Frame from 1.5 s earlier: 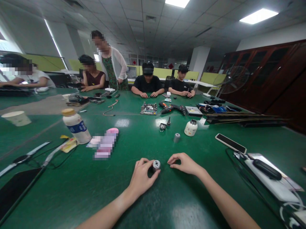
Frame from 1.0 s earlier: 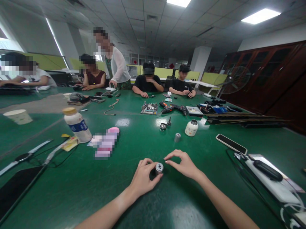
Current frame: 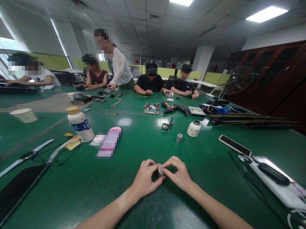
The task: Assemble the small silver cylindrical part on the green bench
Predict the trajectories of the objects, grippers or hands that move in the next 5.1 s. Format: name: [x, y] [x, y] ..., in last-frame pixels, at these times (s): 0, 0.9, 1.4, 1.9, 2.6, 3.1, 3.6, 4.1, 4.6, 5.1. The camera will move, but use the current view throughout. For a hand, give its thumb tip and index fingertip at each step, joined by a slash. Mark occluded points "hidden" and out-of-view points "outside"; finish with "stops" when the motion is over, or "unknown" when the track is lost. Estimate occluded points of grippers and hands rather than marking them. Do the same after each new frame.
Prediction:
left hand: [162, 177]/[164, 171] [157, 173]/[161, 160] [158, 176]/[167, 164] [157, 174]/[164, 159] [157, 174]/[157, 158] [157, 172]/[159, 154] [156, 175]/[165, 161] stops

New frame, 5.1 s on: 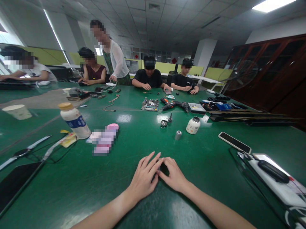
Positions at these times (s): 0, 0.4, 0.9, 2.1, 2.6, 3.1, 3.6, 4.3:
left hand: [154, 172]/[164, 159] [154, 172]/[164, 160] [154, 172]/[159, 154] [155, 170]/[158, 155] [155, 171]/[163, 160] [155, 172]/[163, 159] [155, 172]/[164, 160] [155, 171]/[154, 156]

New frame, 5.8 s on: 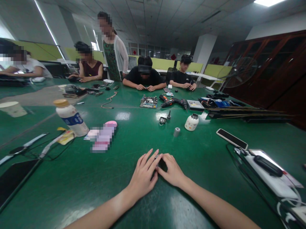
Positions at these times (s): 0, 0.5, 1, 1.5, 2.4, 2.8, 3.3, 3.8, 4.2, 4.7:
left hand: [153, 170]/[162, 156] [154, 170]/[162, 156] [154, 169]/[158, 156] [154, 160]/[154, 158] [149, 153]/[148, 150] [157, 162]/[157, 157] [156, 161]/[156, 156] [156, 161]/[156, 154] [156, 162]/[157, 155] [155, 162]/[158, 156]

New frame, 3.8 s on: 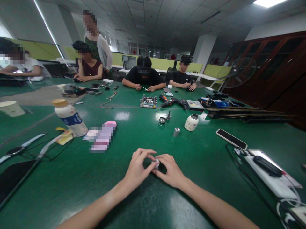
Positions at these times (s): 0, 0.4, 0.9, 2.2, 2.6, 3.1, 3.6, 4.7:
left hand: [156, 162]/[156, 154] [156, 162]/[156, 155] [155, 162]/[157, 156] [145, 155]/[148, 151] [151, 156]/[152, 150] [156, 162]/[157, 156] [155, 163]/[158, 157] [148, 156]/[148, 152]

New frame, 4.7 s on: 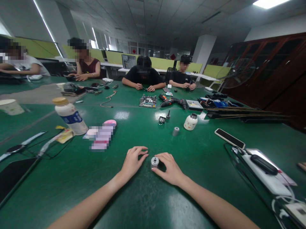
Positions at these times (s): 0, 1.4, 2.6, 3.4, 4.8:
small silver cylindrical motor: [154, 163] [153, 179] [153, 180] [152, 182] [153, 178]
left hand: [147, 155]/[148, 151] [138, 175]/[136, 169] [149, 181]/[150, 178] [153, 184]/[155, 173] [155, 184]/[155, 172]
right hand: [153, 170]/[153, 161] [151, 189]/[152, 174] [152, 189]/[151, 177] [153, 182]/[151, 179] [160, 169]/[158, 166]

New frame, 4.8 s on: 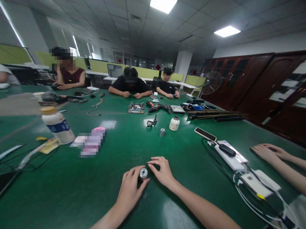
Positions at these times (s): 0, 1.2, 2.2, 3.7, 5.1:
right hand: [149, 164]/[147, 163] [145, 170]/[143, 170] [144, 171]/[142, 170] [143, 173]/[144, 176] [144, 172]/[141, 172]

